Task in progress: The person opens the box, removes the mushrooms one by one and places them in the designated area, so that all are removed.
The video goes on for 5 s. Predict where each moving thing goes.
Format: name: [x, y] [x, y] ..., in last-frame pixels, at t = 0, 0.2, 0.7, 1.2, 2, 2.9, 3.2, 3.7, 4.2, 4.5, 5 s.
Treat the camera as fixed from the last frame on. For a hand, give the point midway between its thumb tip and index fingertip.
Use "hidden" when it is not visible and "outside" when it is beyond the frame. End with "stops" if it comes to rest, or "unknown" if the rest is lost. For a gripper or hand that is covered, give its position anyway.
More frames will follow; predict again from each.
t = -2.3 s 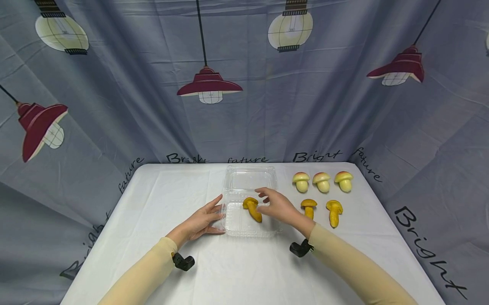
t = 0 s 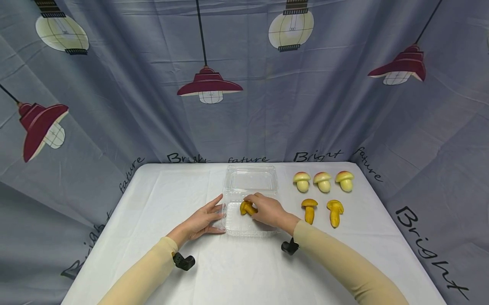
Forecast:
yellow toy mushroom: [251, 209] [251, 209] [251, 209] [251, 209] [251, 210] [251, 205] [251, 202] [253, 200] [260, 195] [268, 192] [282, 189]
right hand: [253, 210] [252, 210] [252, 211] [252, 211] [253, 210] [253, 205] [254, 202] [258, 198] [265, 192] [274, 189] [288, 184]

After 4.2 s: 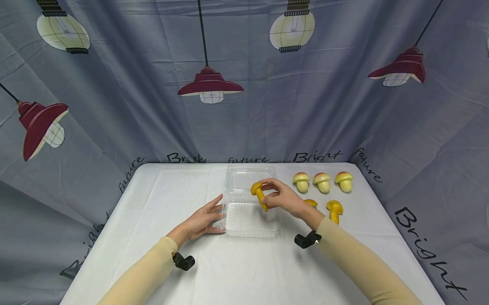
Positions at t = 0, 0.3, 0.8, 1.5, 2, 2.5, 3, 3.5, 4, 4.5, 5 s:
yellow toy mushroom: [260, 195] [268, 192] [282, 189] [306, 189] [326, 189] [346, 193] [355, 198] [358, 204] [360, 206] [358, 209] [357, 210]
right hand: [265, 192] [274, 189] [288, 185] [313, 184] [334, 184] [354, 188] [364, 194] [366, 200] [366, 202] [364, 206] [362, 207]

